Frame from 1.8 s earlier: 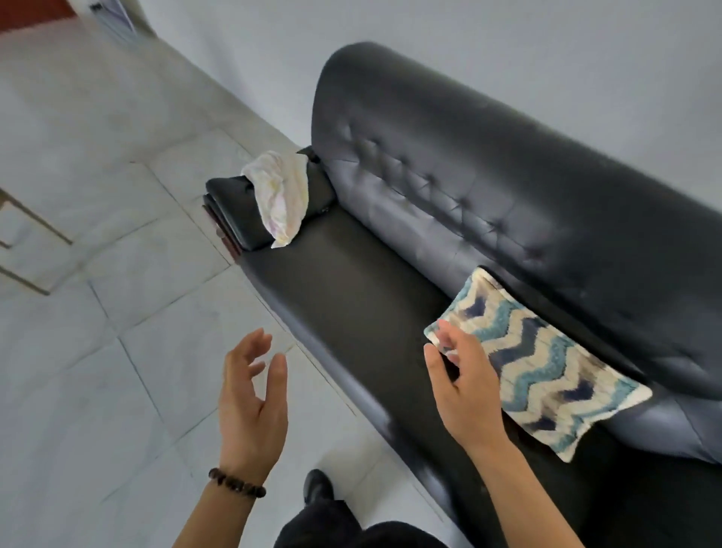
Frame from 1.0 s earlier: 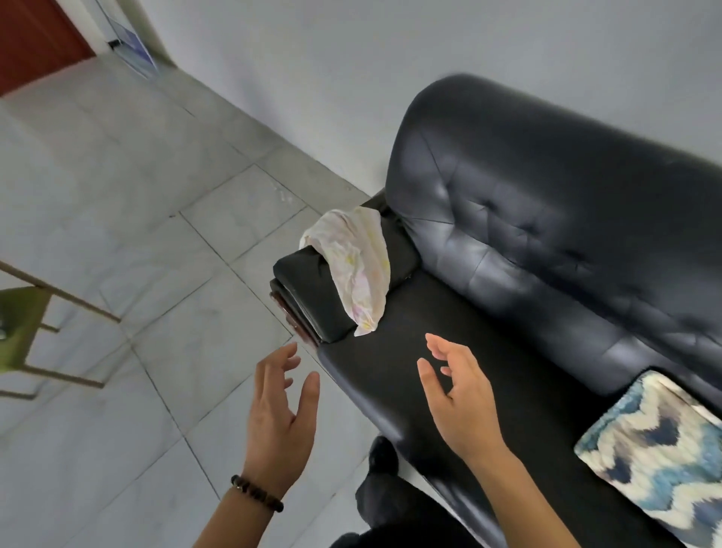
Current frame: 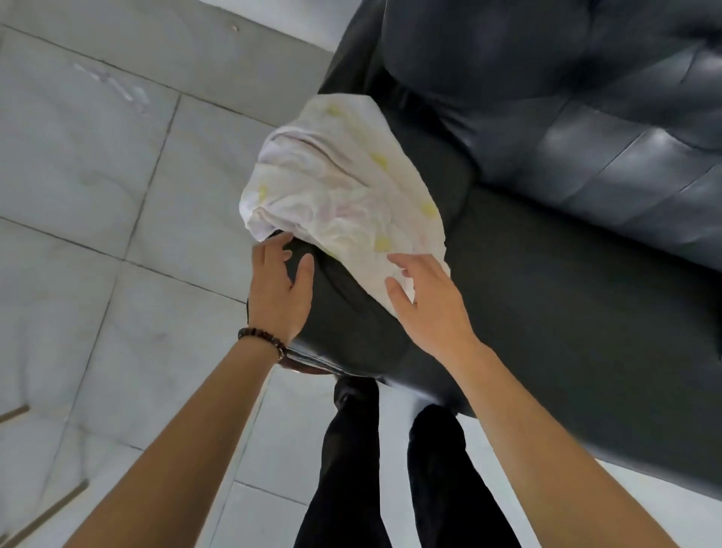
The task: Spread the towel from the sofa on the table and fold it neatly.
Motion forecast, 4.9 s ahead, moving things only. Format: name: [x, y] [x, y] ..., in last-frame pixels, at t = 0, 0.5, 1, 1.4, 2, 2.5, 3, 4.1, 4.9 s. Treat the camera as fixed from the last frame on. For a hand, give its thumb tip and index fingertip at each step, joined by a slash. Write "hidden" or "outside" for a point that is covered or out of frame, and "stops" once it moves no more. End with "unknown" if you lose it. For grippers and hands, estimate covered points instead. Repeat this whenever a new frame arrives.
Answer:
white towel with pastel stripes: [344, 186] [349, 191] [353, 220] [383, 234] outside [697, 390] outside outside hidden
left hand: [307, 254]/[292, 233] [311, 298]/[278, 269] [357, 297]/[352, 295] [493, 364]/[471, 327] unknown
right hand: [391, 277]/[388, 253] [364, 279]/[377, 236] [409, 363]/[421, 354] [615, 355]/[639, 371] unknown

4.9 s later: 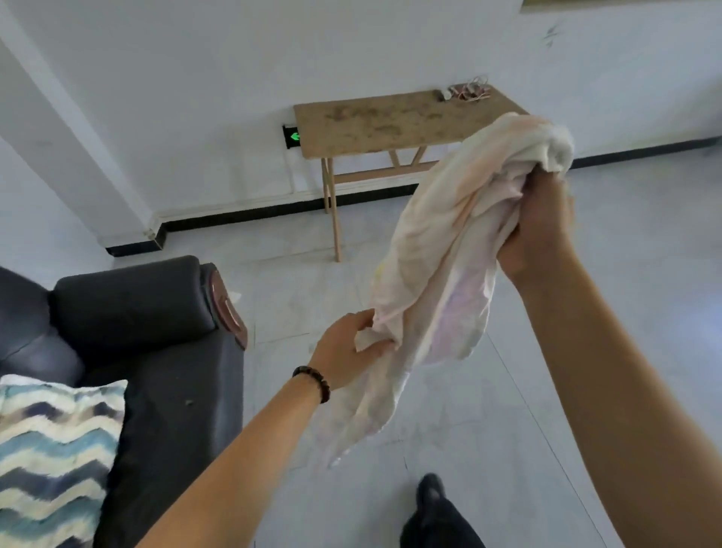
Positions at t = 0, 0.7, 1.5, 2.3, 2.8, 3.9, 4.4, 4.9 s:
white towel with pastel stripes: [446, 260] [468, 154] [452, 51] [442, 35] [427, 94] [438, 38] [416, 10] [414, 67]
left hand: [396, 343]/[389, 332] [437, 93]/[439, 90] [416, 3]/outside outside [400, 103]/[396, 106] [420, 82]/[422, 88] outside [358, 69]/[356, 73]
right hand: [511, 155]/[496, 153] [483, 130]/[517, 93] outside outside [443, 60]/[441, 61] outside outside [461, 57]/[461, 64]

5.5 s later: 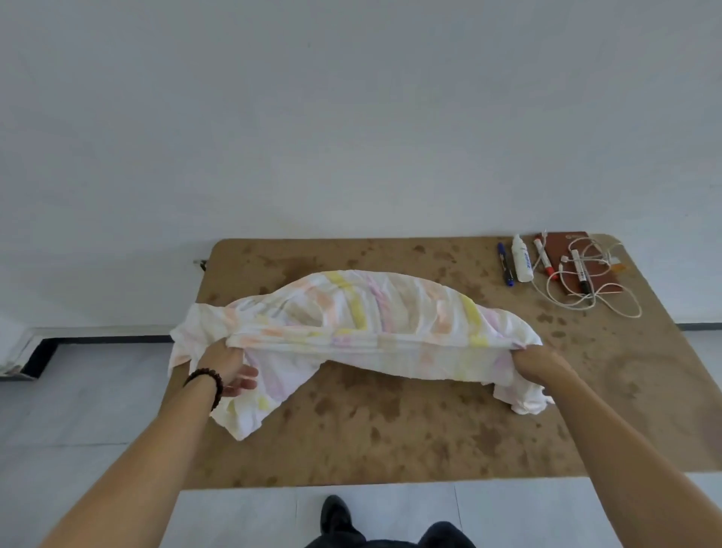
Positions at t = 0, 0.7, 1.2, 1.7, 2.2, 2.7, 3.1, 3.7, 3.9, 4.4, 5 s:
white towel with pastel stripes: [372, 325] [353, 115] [337, 123] [358, 320] [357, 347] [372, 345] [422, 326] [456, 336] [447, 346] [483, 346] [539, 316]
left hand: [239, 343]/[248, 352] outside [106, 22]/[105, 23] [195, 406]/[203, 393] [195, 493]/[180, 473] [350, 421]/[323, 401] [498, 402]/[460, 386] [562, 417]/[562, 421] [575, 436]/[538, 438] [578, 445]/[565, 421] [630, 423]/[626, 439]
right hand: [514, 350]/[519, 365] outside [596, 43]/[588, 33] [502, 401]/[493, 377] [495, 489]/[476, 464] [531, 416]/[530, 405] [559, 382]/[560, 389] [584, 351]/[568, 368] [580, 356]/[589, 360] [570, 352]/[563, 366] [583, 260]/[566, 274]

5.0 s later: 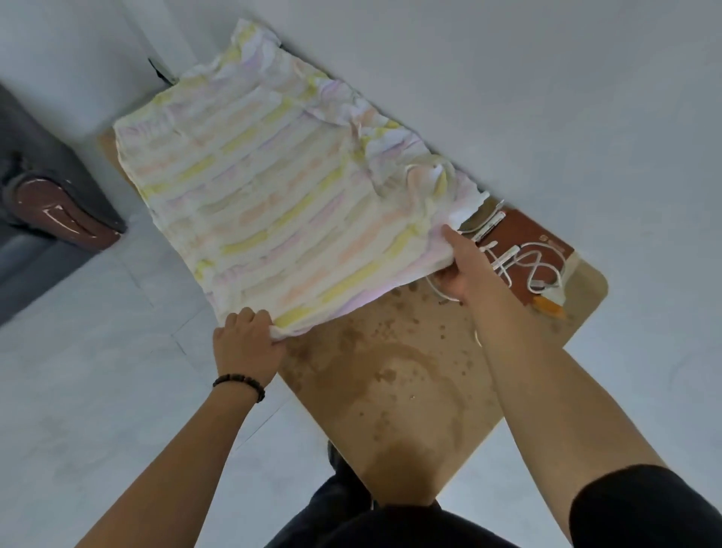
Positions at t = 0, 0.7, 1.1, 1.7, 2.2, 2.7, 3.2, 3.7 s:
white towel with pastel stripes: [288, 198] [284, 253] [321, 215] [321, 209] [318, 211] [328, 278] [345, 329] [372, 316]
left hand: [280, 341]/[264, 343] [250, 440]/[262, 424] [300, 417]/[301, 403] [290, 407]/[287, 404] [213, 431]/[190, 426] [269, 524]/[247, 501] outside outside
right hand: [441, 222]/[431, 233] [442, 318]/[435, 311] [439, 261]/[433, 264] [473, 223]/[471, 199] [527, 139]/[533, 132] [602, 251]/[619, 233] [645, 276]/[651, 253] [611, 309]/[598, 317]

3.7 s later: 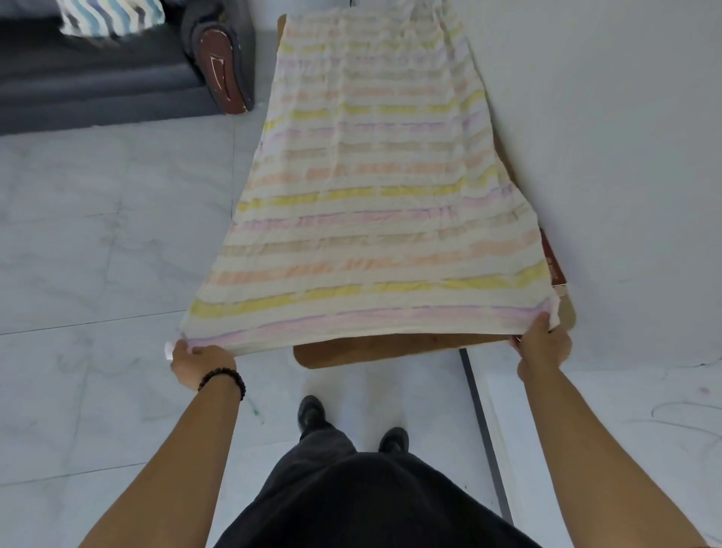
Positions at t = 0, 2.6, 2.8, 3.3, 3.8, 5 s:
white towel with pastel stripes: [372, 192] [363, 92] [357, 92] [367, 90] [379, 102] [372, 101]
left hand: [195, 355]/[181, 345] [273, 87]/[275, 99] [270, 78]/[276, 95] [341, 79]/[339, 70] [408, 107]/[424, 96] [427, 107]/[430, 109]
right hand: [547, 312]/[538, 323] [481, 78]/[509, 77] [465, 76]/[469, 77] [423, 89]/[440, 86] [429, 135]/[456, 147] [461, 155]/[462, 169]

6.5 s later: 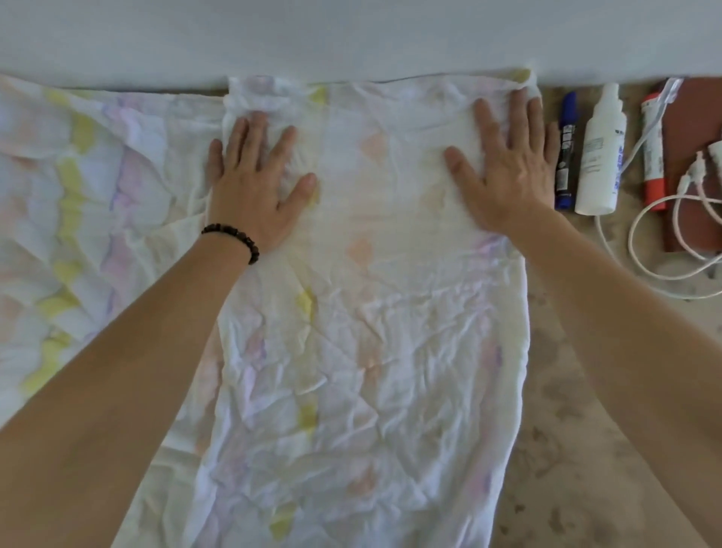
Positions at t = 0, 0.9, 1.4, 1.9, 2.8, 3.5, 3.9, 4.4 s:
white towel with pastel stripes: [271, 316] [167, 373] [156, 421] outside outside outside [103, 437] outside
left hand: [308, 179]/[286, 132] [213, 364]/[187, 383] [262, 546]/[244, 483] outside outside outside outside outside
right hand: [453, 151]/[486, 104] [340, 417]/[374, 366] outside/[489, 538] outside outside outside outside outside

